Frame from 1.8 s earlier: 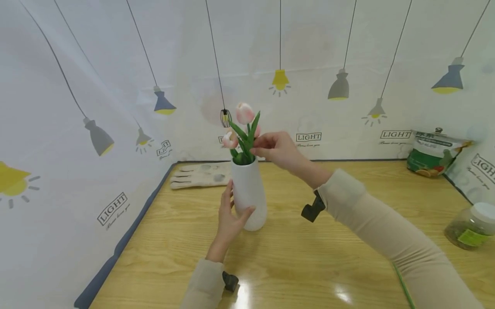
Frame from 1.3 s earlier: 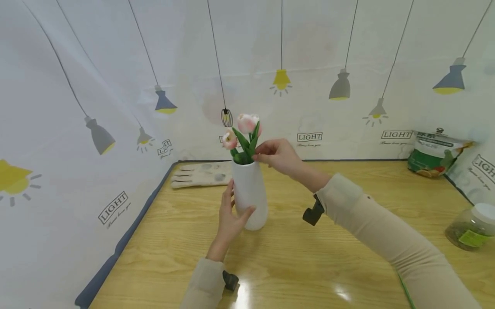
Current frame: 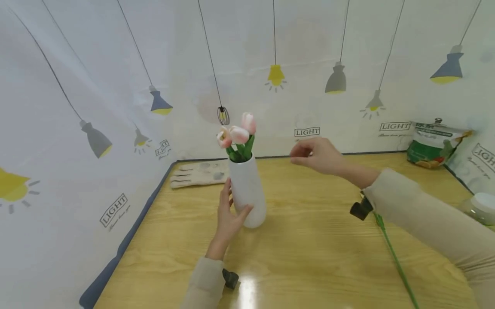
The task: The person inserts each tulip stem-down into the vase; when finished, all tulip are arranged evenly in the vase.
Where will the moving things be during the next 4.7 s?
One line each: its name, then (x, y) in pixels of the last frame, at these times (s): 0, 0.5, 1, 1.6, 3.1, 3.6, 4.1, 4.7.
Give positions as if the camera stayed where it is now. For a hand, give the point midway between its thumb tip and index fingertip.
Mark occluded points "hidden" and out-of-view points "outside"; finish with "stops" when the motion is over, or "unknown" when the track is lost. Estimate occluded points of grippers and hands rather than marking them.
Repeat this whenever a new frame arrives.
pink tulip: (385, 235) (385, 235) (385, 235) (385, 236) hidden (372, 220) (374, 172) (374, 139)
right hand: (289, 159) (374, 168) (376, 192) (373, 216) unknown

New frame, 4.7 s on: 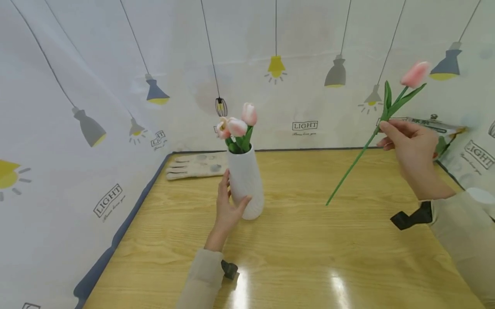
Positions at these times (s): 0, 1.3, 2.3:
pink tulip: (375, 133) (331, 92) (295, 64)
right hand: (376, 125) (334, 87) (303, 56)

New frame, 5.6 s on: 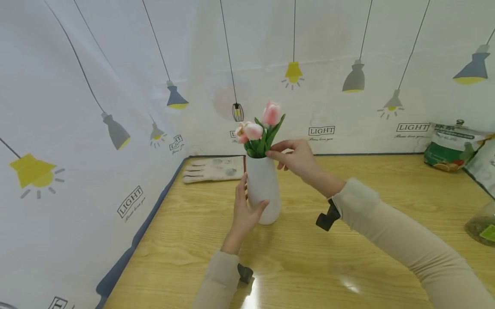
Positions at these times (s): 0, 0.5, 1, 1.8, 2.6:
right hand: (268, 152) (269, 144) (268, 151) (271, 148) (285, 166)

